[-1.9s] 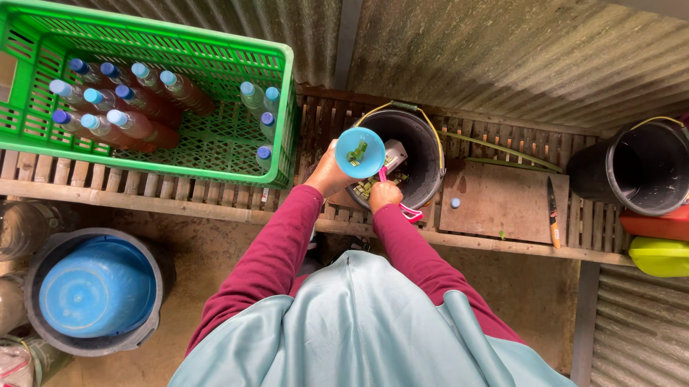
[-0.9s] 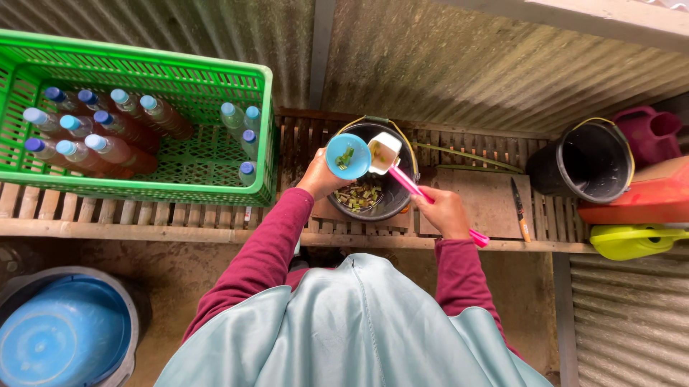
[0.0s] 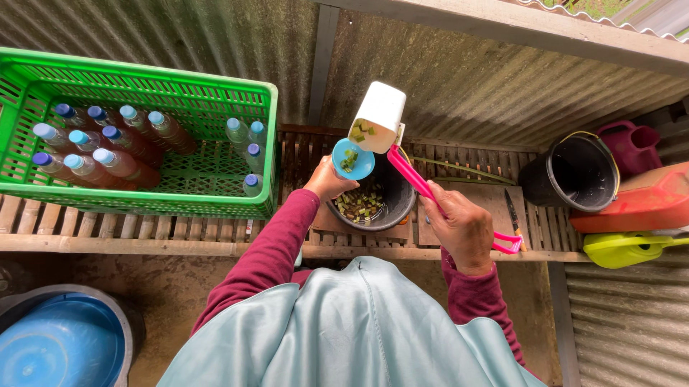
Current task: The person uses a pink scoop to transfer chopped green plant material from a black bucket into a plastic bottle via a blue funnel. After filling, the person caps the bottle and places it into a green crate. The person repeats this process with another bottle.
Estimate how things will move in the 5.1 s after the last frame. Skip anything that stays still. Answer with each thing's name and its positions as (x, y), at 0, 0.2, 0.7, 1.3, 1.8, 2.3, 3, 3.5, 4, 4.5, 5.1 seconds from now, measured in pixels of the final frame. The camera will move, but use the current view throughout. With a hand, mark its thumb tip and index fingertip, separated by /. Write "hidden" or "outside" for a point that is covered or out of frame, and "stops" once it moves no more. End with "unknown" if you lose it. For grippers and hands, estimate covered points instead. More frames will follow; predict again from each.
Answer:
white scoop with pink handle: (403, 166) (400, 165) (398, 166) (397, 166) (396, 166) (398, 168) (389, 197) (363, 195) (368, 210) (409, 181) (414, 163)
blue funnel: (353, 159) (353, 160) (350, 159) (348, 160) (347, 158) (346, 159) (342, 164) (338, 167) (340, 165) (351, 163) (355, 161)
right hand: (423, 198)/(428, 181) (422, 197)/(427, 180) (422, 200)/(426, 183) (420, 201)/(425, 183) (419, 201)/(424, 183) (419, 201)/(425, 184) (400, 205)/(401, 204) (367, 205)/(367, 203) (380, 212)/(380, 213) (428, 201)/(432, 190) (436, 197)/(443, 179)

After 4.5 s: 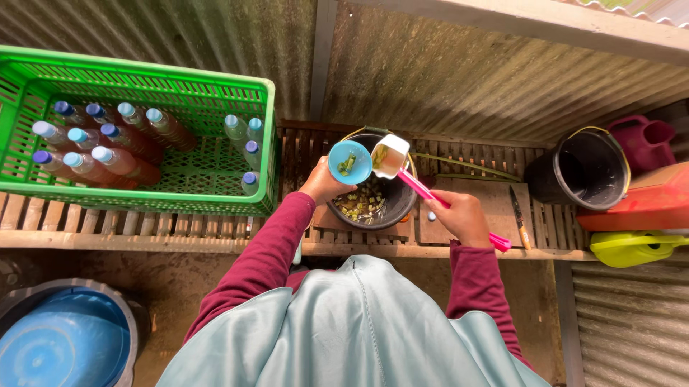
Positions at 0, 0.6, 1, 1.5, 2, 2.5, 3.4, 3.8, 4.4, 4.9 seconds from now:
white scoop with pink handle: (409, 181) (412, 165) (399, 169) (395, 167) (394, 168) (393, 168) (396, 169) (391, 174) (394, 192) (369, 199)
blue funnel: (350, 162) (355, 160) (354, 160) (352, 160) (354, 159) (352, 159) (353, 158) (351, 159) (335, 161) (338, 170)
left hand: (356, 189)/(348, 159) (357, 189)/(352, 152) (358, 189)/(350, 154) (357, 188)/(347, 162) (360, 187)/(350, 156) (357, 187)/(348, 161) (359, 187)/(347, 159) (358, 186)/(348, 159) (347, 186)/(336, 156) (351, 191)/(330, 158)
right hand: (428, 201)/(432, 191) (435, 200)/(441, 181) (423, 203)/(426, 185) (424, 202)/(426, 185) (420, 204)/(424, 186) (420, 204)/(424, 186) (424, 205)/(427, 188) (420, 208)/(422, 192) (406, 200)/(408, 198) (370, 211)/(371, 211)

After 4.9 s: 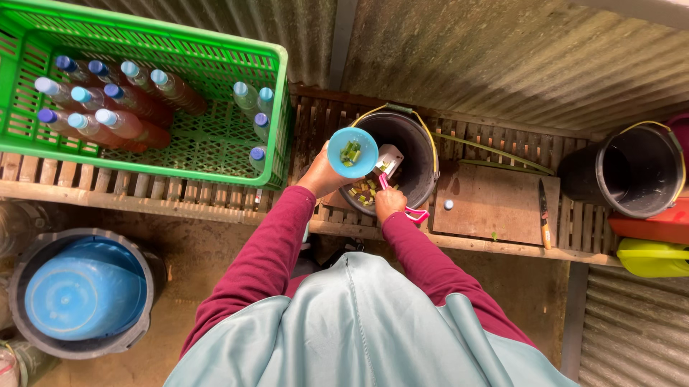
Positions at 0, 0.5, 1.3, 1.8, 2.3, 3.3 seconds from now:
white scoop with pink handle: (385, 183) (370, 195) (441, 176) (440, 173) (427, 174) (433, 165)
blue funnel: (353, 153) (356, 151) (367, 147) (376, 147) (375, 147) (369, 148)
left hand: (364, 178)/(347, 139) (365, 179)/(356, 146) (372, 176)/(363, 147) (376, 180)/(374, 140) (375, 180)/(373, 140) (372, 180)/(368, 143)
right hand: (385, 196)/(386, 195) (372, 207)/(372, 207) (454, 209)/(464, 194) (457, 219)/(470, 201) (447, 218)/(456, 201) (445, 206)/(455, 189)

